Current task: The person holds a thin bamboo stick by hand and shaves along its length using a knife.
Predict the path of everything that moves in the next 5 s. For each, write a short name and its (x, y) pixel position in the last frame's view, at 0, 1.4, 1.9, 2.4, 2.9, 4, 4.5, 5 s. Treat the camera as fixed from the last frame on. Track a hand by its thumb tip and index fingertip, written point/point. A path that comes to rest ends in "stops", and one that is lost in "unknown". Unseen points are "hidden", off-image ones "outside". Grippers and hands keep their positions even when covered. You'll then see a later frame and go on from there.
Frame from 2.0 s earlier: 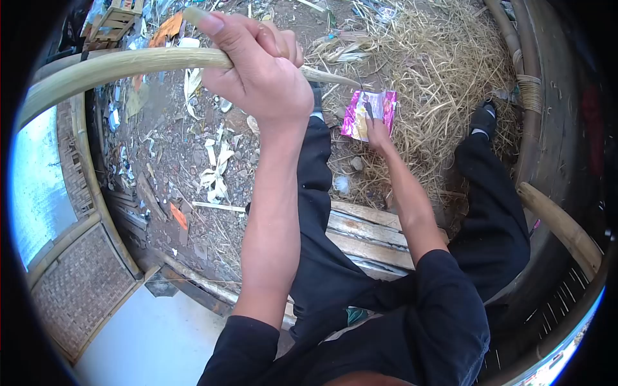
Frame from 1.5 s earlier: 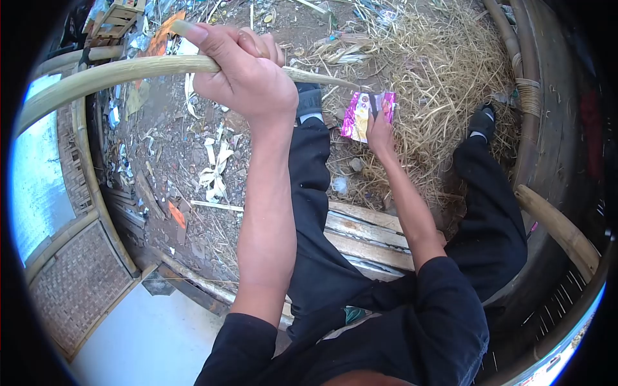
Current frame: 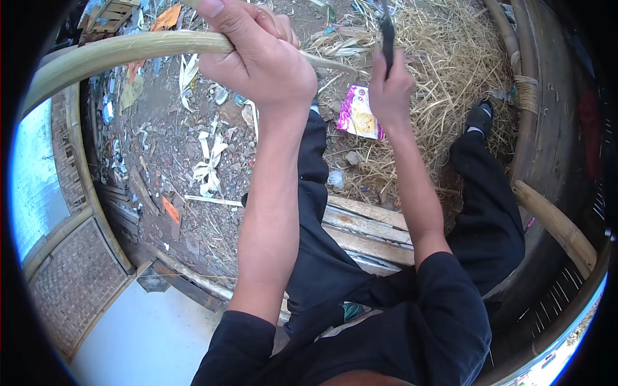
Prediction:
thin bamboo stick: (307, 59) (306, 57) (308, 61) (317, 55) (307, 60) (293, 62) (278, 63) (264, 60)
knife with black handle: (386, 24) (373, 54) (356, 90) (391, 79) (385, 70) (368, 85) (392, 51) (368, 78)
left hand: (201, 5)/(260, 31) (202, 5)/(256, 34) (198, 8)/(255, 39) outside/(267, 32) (189, 14)/(252, 43) (182, 23)/(242, 46) (158, 45)/(227, 54) (161, 43)/(214, 51)
right hand: (374, 56)/(377, 63) (363, 76)/(367, 84) (349, 112)/(347, 124) (370, 88)/(371, 89) (367, 92)/(367, 104) (359, 99)/(359, 109) (376, 74)/(387, 70) (360, 88)/(365, 86)

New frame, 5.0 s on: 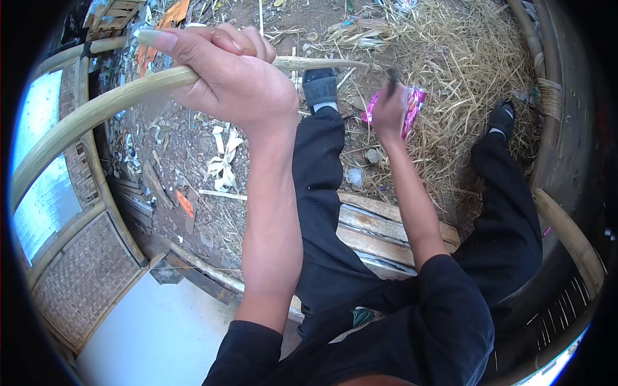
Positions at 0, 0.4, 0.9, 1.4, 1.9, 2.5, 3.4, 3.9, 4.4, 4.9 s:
thin bamboo stick: (284, 63) (284, 64) (284, 63) (284, 60) (292, 60) (301, 58) (307, 56) (301, 65) (332, 135) (340, 99)
knife with black handle: (392, 75) (389, 69) (382, 73) (386, 62) (385, 71) (377, 85) (398, 68) (388, 116) (428, 91) (388, 118)
left hand: (153, 48)/(221, 53) (153, 48)/(226, 58) (150, 47)/(225, 52) (149, 44)/(224, 51) (159, 37)/(232, 49) (167, 30)/(238, 42) (183, 10)/(249, 41) (148, 29)/(236, 46) (189, 55)/(271, 73) (202, 21)/(274, 55)
right hand: (384, 86)/(388, 84) (381, 85)/(380, 89) (373, 95)/(380, 93) (368, 88)/(379, 83) (373, 82)/(380, 82) (372, 104)/(377, 102) (393, 83)/(386, 91) (375, 128)/(371, 134) (412, 118)/(411, 118) (386, 133)/(395, 133)

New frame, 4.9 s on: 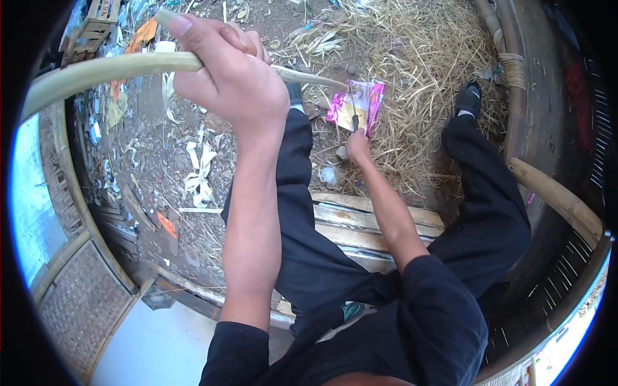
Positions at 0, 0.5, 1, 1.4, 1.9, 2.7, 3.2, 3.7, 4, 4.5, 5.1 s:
thin bamboo stick: (284, 73) (282, 74) (279, 74) (290, 71) (278, 74) (180, 109) (124, 188) (213, 287) (252, 287) (268, 340) outside
knife with black handle: (354, 114) (399, 78) (364, 93) (355, 115) (370, 76) (388, 94) (404, 84) (448, 73) (448, 75) (459, 73) (384, 121)
right hand: (353, 128)/(363, 128) (374, 91)/(378, 87) (356, 111)/(354, 121) (355, 127)/(362, 129) (363, 101)/(365, 101) (378, 118)/(374, 125) (393, 119)/(397, 127) (416, 98)/(394, 117) (396, 105)/(393, 126) (404, 109)/(402, 123) (371, 159)/(372, 184)

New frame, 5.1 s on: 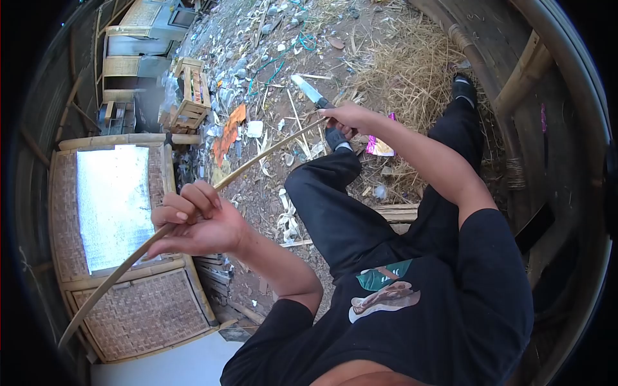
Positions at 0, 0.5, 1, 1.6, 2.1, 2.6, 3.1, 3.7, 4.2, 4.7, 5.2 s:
thin bamboo stick: (220, 185) (201, 221) (218, 192) (217, 184) (216, 185) (214, 184) (208, 190) (211, 181) (216, 180) (215, 184) (216, 186)
knife with black handle: (316, 97) (336, 111) (365, 131) (359, 117) (359, 126) (366, 138) (388, 144) (333, 89) (330, 88) (361, 125) (325, 74)
left hand: (148, 257)/(181, 219) (145, 280)/(150, 252) (169, 231)/(183, 215) (170, 215)/(187, 201) (170, 218)/(185, 202) (170, 213)/(188, 198) (168, 220)/(186, 204) (168, 211)/(186, 200) (170, 217)/(188, 203) (170, 224)/(185, 210) (170, 227)/(185, 213)
right hand: (321, 113)/(331, 126) (356, 127)/(362, 121) (381, 149)/(386, 146) (363, 136)/(369, 139) (363, 144)/(368, 150) (374, 156)/(380, 159) (387, 156)/(393, 153) (325, 119)/(328, 119) (332, 116)/(337, 114) (370, 136)/(382, 137) (321, 107)/(325, 104)

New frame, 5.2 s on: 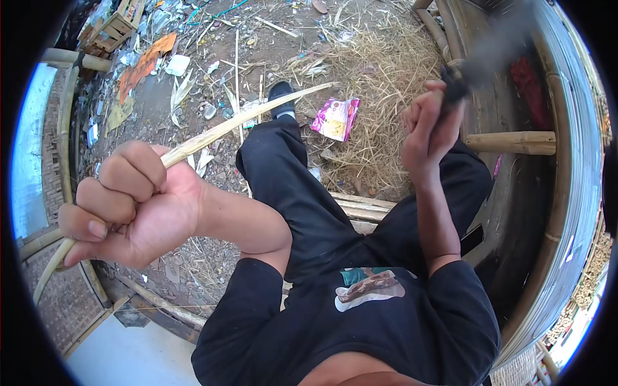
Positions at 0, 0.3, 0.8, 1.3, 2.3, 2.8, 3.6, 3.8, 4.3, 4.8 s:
thin bamboo stick: (182, 152) (181, 154) (181, 158) (182, 162) (189, 155) (182, 174) (195, 171) (219, 152) (204, 139) (197, 131)
knife with black handle: (468, 73) (355, 109) (354, 109) (353, 107) (356, 93) (364, 113) (356, 131) (345, 119) (440, 73) (351, 112)
right hand: (433, 97)/(423, 90) (362, 126)/(366, 127) (361, 127)/(365, 130) (360, 125)/(363, 128) (360, 116)/(363, 120) (368, 127)/(373, 126) (362, 140)/(367, 141) (350, 136)/(355, 141) (409, 97)/(406, 97) (357, 131)/(354, 144)

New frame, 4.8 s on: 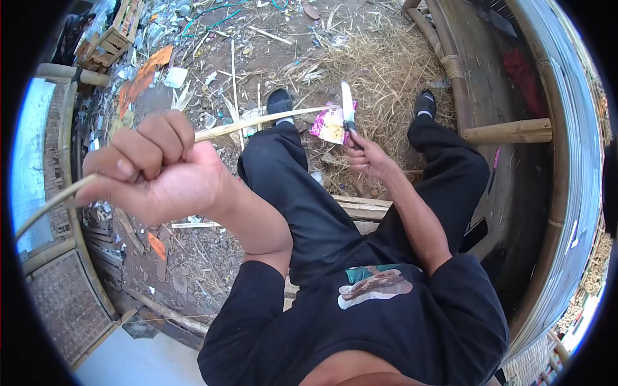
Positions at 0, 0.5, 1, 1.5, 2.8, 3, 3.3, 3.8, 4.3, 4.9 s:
thin bamboo stick: (203, 135) (196, 154) (199, 133) (209, 150) (183, 131) (178, 120) (195, 82) (169, 94) (158, 96) (160, 106)
knife with black handle: (348, 114) (351, 122) (361, 103) (349, 148) (343, 134) (350, 130) (385, 65) (368, 147) (371, 87) (340, 126)
left hand: (75, 202)/(134, 172) (73, 233)/(126, 201) (71, 191)/(127, 162) (63, 215)/(121, 189) (62, 172)/(118, 155) (66, 157)/(116, 141) (77, 95)/(130, 88) (52, 134)/(104, 114) (62, 136)/(96, 120) (51, 139)/(95, 123)
right hand: (355, 133)/(353, 145) (354, 137)/(362, 136) (364, 123)/(359, 139) (353, 159)/(358, 160) (344, 150)/(350, 158) (348, 146)/(350, 160) (380, 92)/(377, 97) (359, 143)/(362, 143) (371, 103)/(374, 116) (352, 138)/(359, 142)

